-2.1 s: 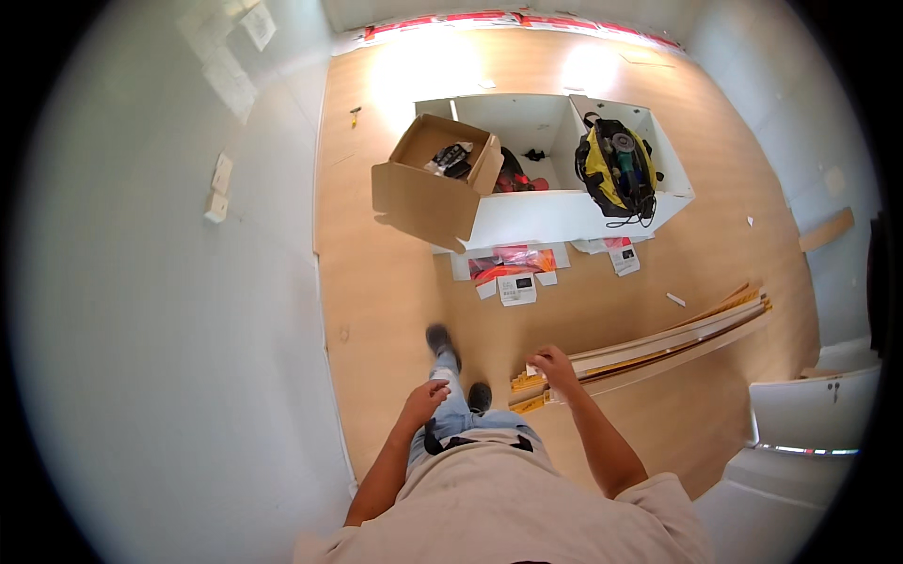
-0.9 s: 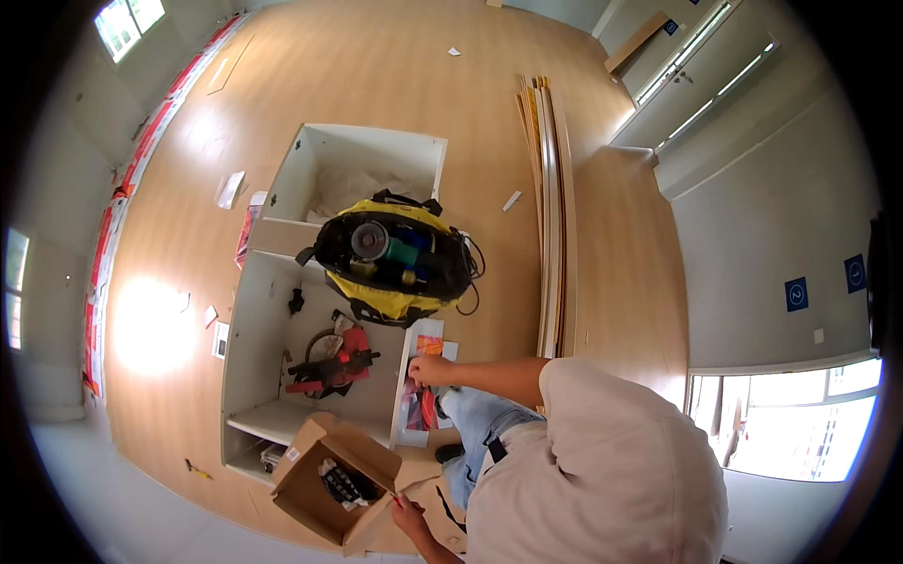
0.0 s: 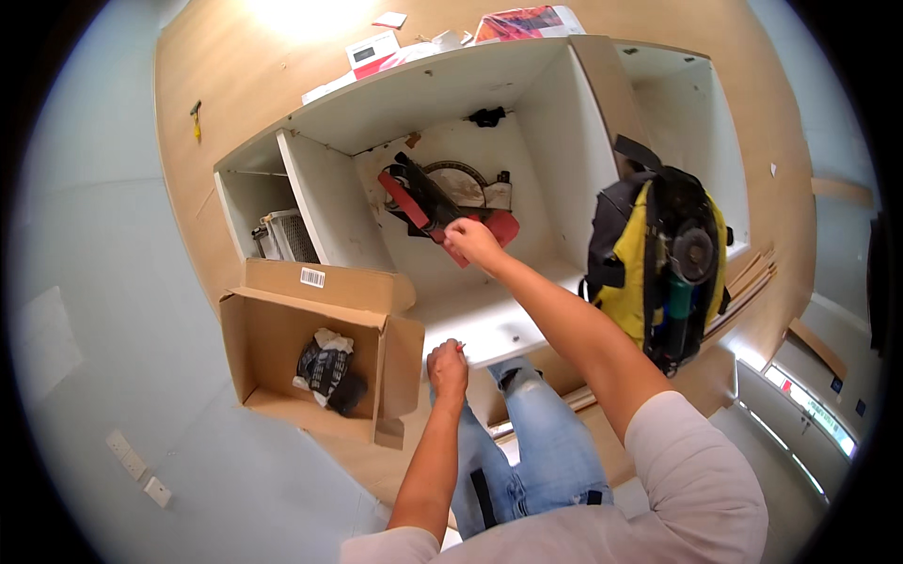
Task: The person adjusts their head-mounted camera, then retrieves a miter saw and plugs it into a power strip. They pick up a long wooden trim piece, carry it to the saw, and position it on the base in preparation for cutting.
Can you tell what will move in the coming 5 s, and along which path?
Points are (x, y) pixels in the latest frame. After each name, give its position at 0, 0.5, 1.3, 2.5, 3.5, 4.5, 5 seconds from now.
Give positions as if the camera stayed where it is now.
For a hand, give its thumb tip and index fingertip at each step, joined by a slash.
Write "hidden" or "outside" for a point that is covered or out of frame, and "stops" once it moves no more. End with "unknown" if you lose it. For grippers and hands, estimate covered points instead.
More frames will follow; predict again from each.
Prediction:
red and black miter saw: (443, 204) (441, 199) (490, 203) outside (472, 539) (511, 555) outside
gray saw power cord: hidden hidden (491, 180) outside (479, 548) (515, 560) outside
left hand: (459, 348)/(457, 350) (455, 351)/(455, 352) (449, 344)/(448, 346) (354, 442)/(347, 434) (557, 449)/(541, 442) (628, 519)/(624, 515) (604, 508)/(602, 503)
right hand: (449, 232)/(448, 237) (381, 181)/(388, 191) (540, 259)/(537, 258) outside (456, 548)/(455, 546) (506, 563)/(503, 562) outside

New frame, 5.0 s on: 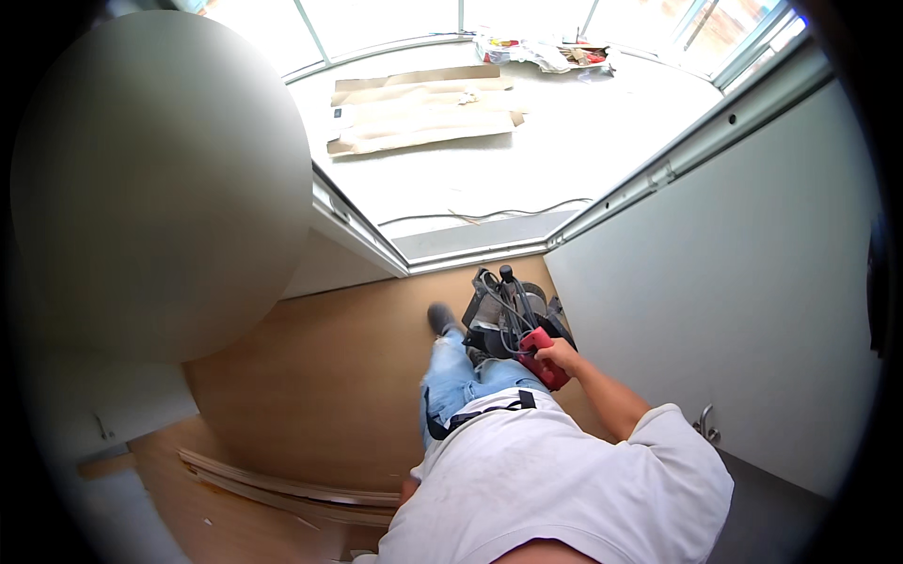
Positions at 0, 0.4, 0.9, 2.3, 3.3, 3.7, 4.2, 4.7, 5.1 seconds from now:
red and black miter saw: (515, 324) (477, 172) (461, 90) (430, 34) (401, 76) (400, 63) (399, 62) (379, 48) (383, 41)
gray saw power cord: (511, 310) (477, 159) (455, 75) (435, 26) (410, 69) (408, 57) (408, 56) (385, 41) (387, 35)
left hand: (411, 461)/(414, 464) (348, 319)/(358, 319) (356, 339)/(357, 341) (326, 108)/(330, 114) (358, 108)/(360, 110) (367, 103)/(363, 109) (360, 72)/(365, 81) (340, 54)/(343, 66) (374, 27)/(370, 29)
right hand: (537, 357)/(536, 354) (492, 213)/(491, 211) (475, 124)/(476, 124) (448, 33)/(448, 35) (446, 65)/(444, 68) (444, 64)/(449, 57) (438, 62)/(437, 55) (413, 39)/(411, 36) (410, 41)/(407, 36)

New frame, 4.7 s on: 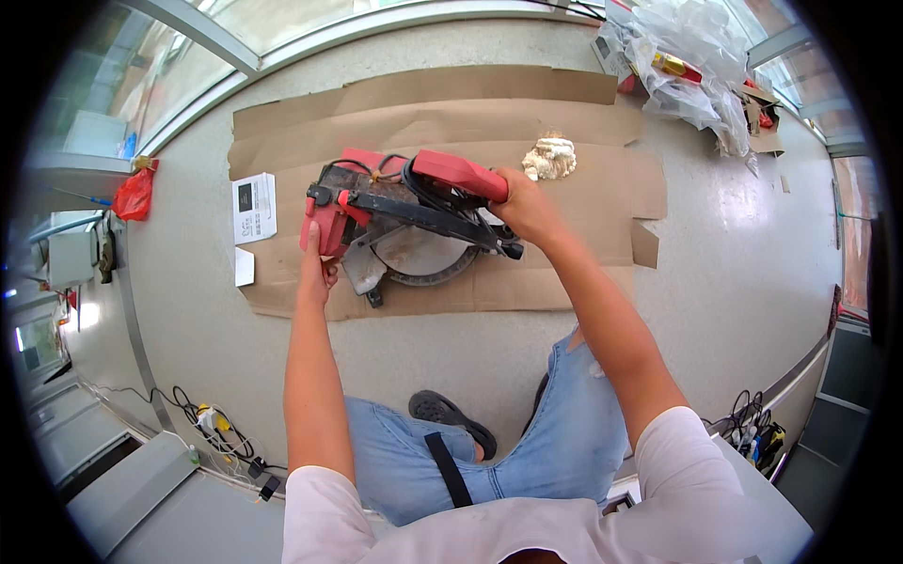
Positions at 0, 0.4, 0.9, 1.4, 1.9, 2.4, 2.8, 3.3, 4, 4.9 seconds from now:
red and black miter saw: (406, 214) (414, 204) (432, 211) (444, 196) (424, 201) (422, 192) (411, 206) (415, 202) stops
gray saw power cord: (420, 188) (423, 181) (434, 164) (472, 192) (479, 181) (481, 184) (473, 208) (478, 204) (492, 216) (453, 202)
left hand: (318, 228)/(336, 244) (383, 159)/(372, 160) (417, 168)/(413, 167) (400, 180)/(396, 175) (353, 173)/(352, 172) (374, 167)/(371, 162) (381, 153)/(380, 153) (384, 152)/(382, 155) stops
right hand: (496, 201)/(490, 184) (488, 196)/(480, 176) (509, 214)/(493, 195) (480, 185)/(477, 177) (497, 177)/(491, 172) (488, 176)/(481, 176) (497, 161)/(486, 153) (485, 169)/(481, 163) (527, 208)/(523, 203) (473, 201)/(481, 207)

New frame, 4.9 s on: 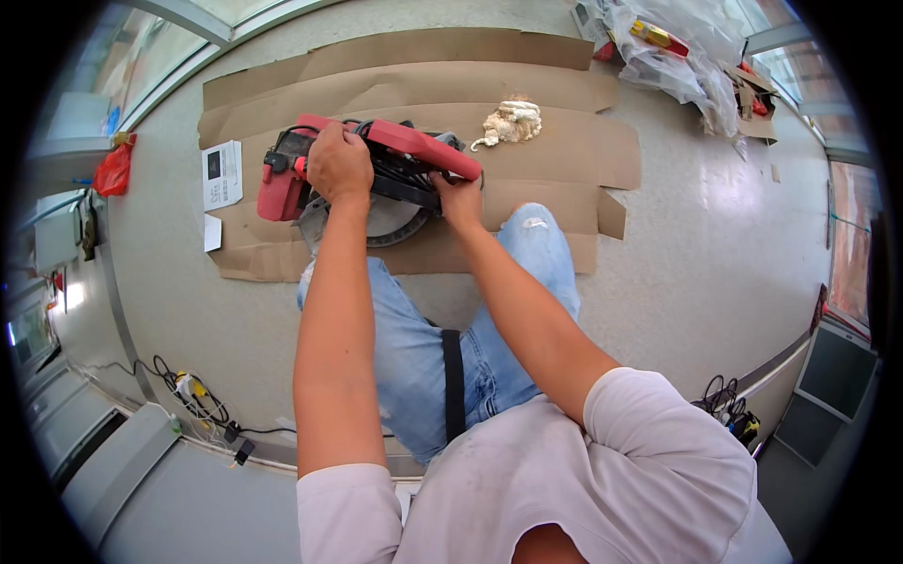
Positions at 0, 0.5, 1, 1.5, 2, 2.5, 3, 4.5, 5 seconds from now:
gray saw power cord: (416, 176) (456, 188) (467, 190) (460, 180) (493, 183) (494, 199) (447, 123) (560, 181) (419, 175)
left hand: (346, 132)/(345, 133) (342, 131)/(341, 134) (340, 131)/(340, 133) (337, 131)/(335, 130) (336, 130)/(335, 131) (337, 130)/(335, 128) (334, 128)/(333, 128) (327, 135)/(327, 137) (332, 138)/(330, 137)
right hand: (436, 175)/(445, 181) (498, 199)/(496, 188) (502, 209)/(515, 208) (467, 140)/(459, 138) (538, 168)/(523, 164) (526, 196)/(513, 200) (460, 102)/(446, 102) (459, 131)/(453, 118) (395, 138)/(400, 143)

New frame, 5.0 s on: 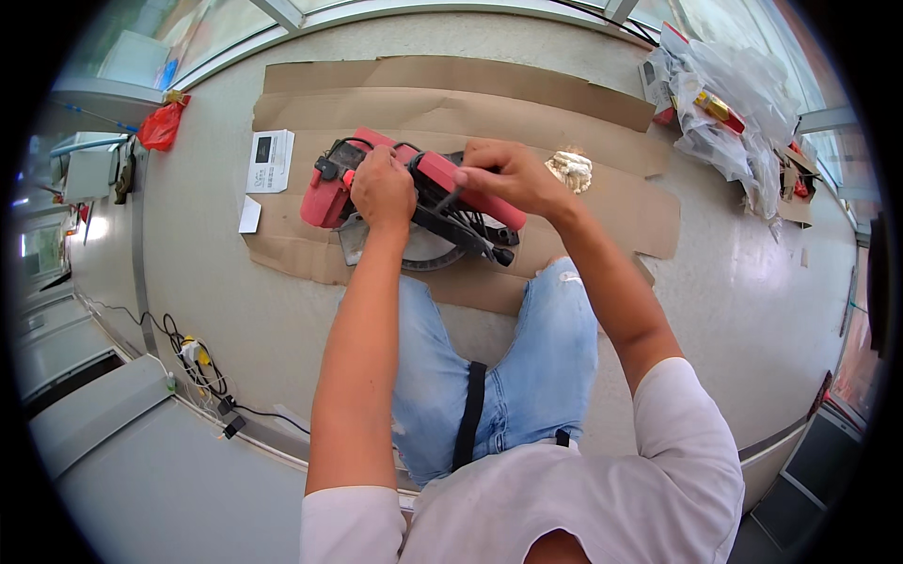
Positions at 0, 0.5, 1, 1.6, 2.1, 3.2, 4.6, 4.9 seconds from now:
gray saw power cord: (473, 219) (615, 263) (606, 265) (608, 268) (619, 197) (617, 272) (597, 310) (637, 290)
right hand: (458, 181)/(461, 184) (646, 276)/(655, 269) (523, 251)/(523, 240) (514, 251)/(513, 251) (651, 207)/(635, 207) (517, 252)/(522, 239) (653, 372)/(630, 382) (739, 316)/(729, 319)

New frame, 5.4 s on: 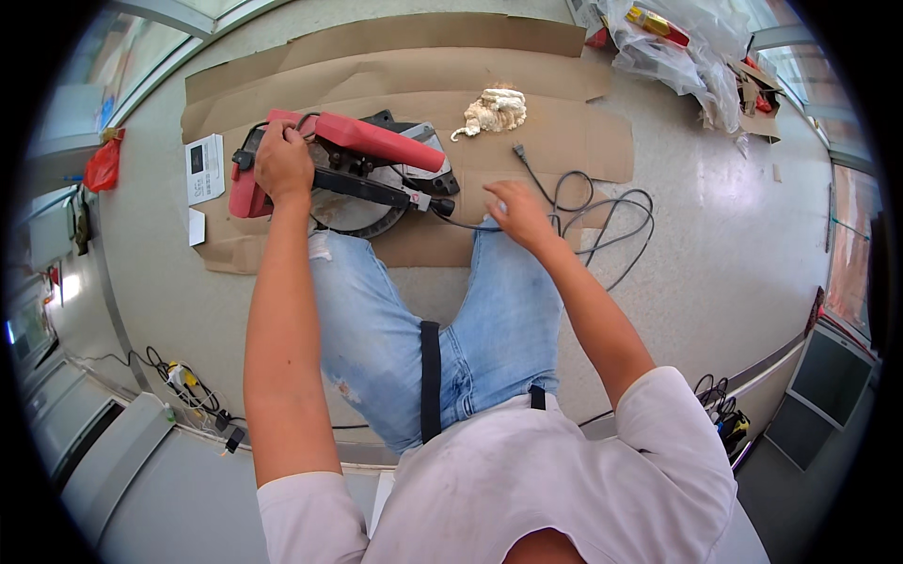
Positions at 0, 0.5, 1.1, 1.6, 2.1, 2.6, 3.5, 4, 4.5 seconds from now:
red and black miter saw: (346, 166) (349, 164) (347, 164) (351, 166) (346, 167) (346, 165) (334, 177) (318, 171) (325, 165)
gray saw power cord: (586, 219) (587, 222) (590, 213) (591, 216) (579, 199) (584, 172) (369, 58) (575, 201) (588, 227)
left hand: (289, 129)/(292, 128) (294, 128)/(295, 128) (295, 127)/(296, 127) (312, 131)/(314, 128) (291, 129)/(292, 128) (287, 148)/(290, 143) (346, 168)/(345, 153) (196, 136)/(199, 138) (257, 270)/(260, 268)
right hand: (489, 204)/(490, 190) (468, 221)/(472, 221) (463, 205)/(463, 200) (436, 219)/(428, 222) (577, 154)/(565, 157) (414, 101)/(416, 97) (299, 123)/(291, 122) (531, 181)/(531, 174) (613, 228)/(616, 229)

